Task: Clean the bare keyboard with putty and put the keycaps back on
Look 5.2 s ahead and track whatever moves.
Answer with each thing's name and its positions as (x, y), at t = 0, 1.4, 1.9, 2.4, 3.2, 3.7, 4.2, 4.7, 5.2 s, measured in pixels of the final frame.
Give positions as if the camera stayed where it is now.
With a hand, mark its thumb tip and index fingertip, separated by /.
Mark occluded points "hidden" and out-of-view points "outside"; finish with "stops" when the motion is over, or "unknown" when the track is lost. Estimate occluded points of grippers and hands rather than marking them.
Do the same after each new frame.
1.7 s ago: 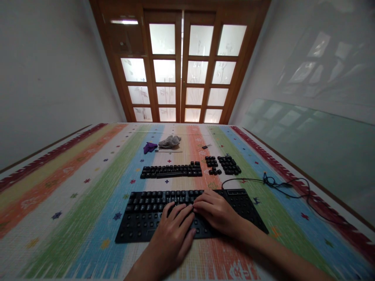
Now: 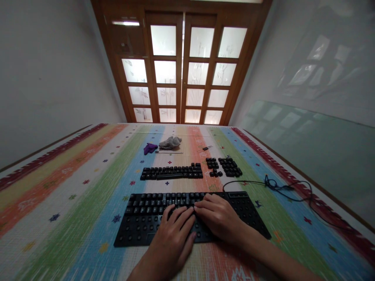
small black keycap: (193, 165) (193, 165) (192, 165) (192, 163) (195, 165) (203, 206) (200, 209) stops
left hand: (194, 232)/(200, 216) (194, 236)/(201, 219) (198, 242)/(203, 222) (196, 245)/(203, 221) (192, 242)/(202, 224) (193, 241)/(203, 224) (192, 241)/(202, 223) (194, 241)/(202, 224) (194, 240)/(206, 219)
right hand: (197, 211)/(195, 215) (204, 206)/(197, 209) (195, 164)/(193, 166) (193, 162)/(192, 162) (194, 166)/(195, 167) (206, 208)/(204, 207) (204, 210)/(203, 212) (205, 211)/(201, 213) (206, 219)/(197, 215)

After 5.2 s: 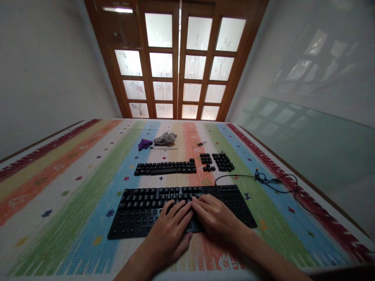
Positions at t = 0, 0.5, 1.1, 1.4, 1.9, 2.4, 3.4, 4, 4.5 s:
medium black keycap: (192, 160) (192, 160) (192, 160) (192, 160) (191, 159) (193, 158) (200, 201) stops
left hand: (187, 232)/(198, 212) (187, 232)/(199, 215) (195, 237)/(198, 214) (196, 237)/(198, 215) (195, 234)/(198, 215) (189, 233)/(197, 214) (191, 234)/(200, 214) (199, 239)/(208, 222) (190, 235)/(201, 229)
right hand: (198, 212)/(190, 209) (201, 190)/(197, 192) (196, 160)/(190, 160) (195, 159)/(191, 159) (194, 159)/(189, 160) (195, 160)/(189, 155) (208, 205)/(198, 204) (205, 214)/(197, 208) (201, 213)/(198, 214)

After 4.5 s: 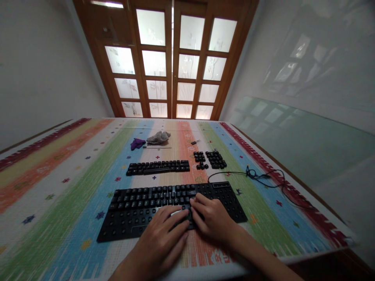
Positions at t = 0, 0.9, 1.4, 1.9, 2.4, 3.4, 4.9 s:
wide black keycap: (133, 165) (133, 164) (132, 163) (124, 159) (97, 219) (110, 211) (113, 210)
left hand: (182, 232)/(193, 225) (135, 163)/(133, 164) (135, 162)/(133, 165) (126, 157)/(122, 160) (94, 219)/(98, 215) (107, 219)/(110, 214) (113, 220)/(119, 212)
right hand: (193, 209)/(190, 211) (194, 209)/(191, 214) (195, 210)/(192, 214) (194, 210)/(192, 214) (164, 227)/(170, 232) (114, 219)/(118, 214) (138, 164)/(139, 166)

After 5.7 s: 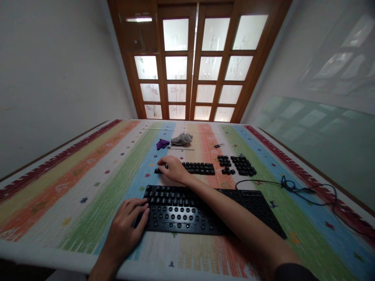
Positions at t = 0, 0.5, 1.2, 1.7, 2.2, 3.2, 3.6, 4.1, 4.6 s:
small black keycap: (166, 166) (151, 205) (151, 204) (151, 203) (151, 202) (154, 202) (154, 206) hidden hidden
right hand: (160, 168)/(158, 167) (151, 209)/(151, 209) (152, 214)/(152, 214) (151, 213)/(154, 213) (151, 212)/(154, 213) (156, 205)/(154, 202) (169, 162)/(168, 163) (161, 163)/(161, 163) (162, 164)/(159, 162)

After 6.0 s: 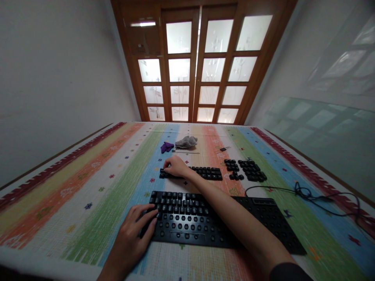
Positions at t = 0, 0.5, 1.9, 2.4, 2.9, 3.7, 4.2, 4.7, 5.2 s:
small black keycap: hidden (172, 166) (165, 213) (165, 215) (164, 215) (164, 213) (165, 213) (165, 214) (167, 216)
left hand: (154, 220)/(159, 213) (153, 220)/(159, 212) (159, 224)/(164, 213) (162, 222)/(165, 213) (160, 222)/(164, 214) (160, 222)/(165, 214) (159, 222)/(165, 213) (160, 222)/(166, 213) (159, 226)/(166, 216)
right hand: (167, 169)/(163, 170) (172, 164)/(170, 165) (167, 219)/(167, 215) (166, 221)/(164, 222) (162, 221)/(165, 223) (164, 220)/(166, 222) (163, 225)/(163, 220) (168, 221)/(165, 215) (178, 168)/(177, 169)

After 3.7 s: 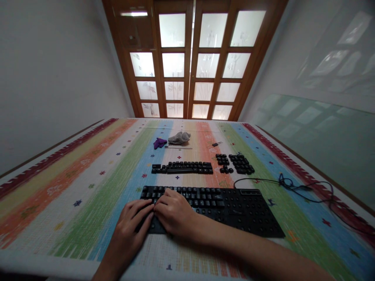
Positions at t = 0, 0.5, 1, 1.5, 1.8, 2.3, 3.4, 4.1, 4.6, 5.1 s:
small black keycap: (170, 163) (170, 163) (170, 163) (170, 162) (170, 162) (166, 160) (156, 207) (158, 208) (160, 208) (164, 207)
right hand: (154, 213)/(157, 215) (154, 217)/(154, 214) (158, 214)/(156, 208) (170, 163)/(170, 164) (170, 163)/(169, 164) (167, 162)/(165, 162) (158, 213)/(156, 217) (159, 216)/(159, 221) (163, 216)/(160, 220) (167, 208)/(165, 207)

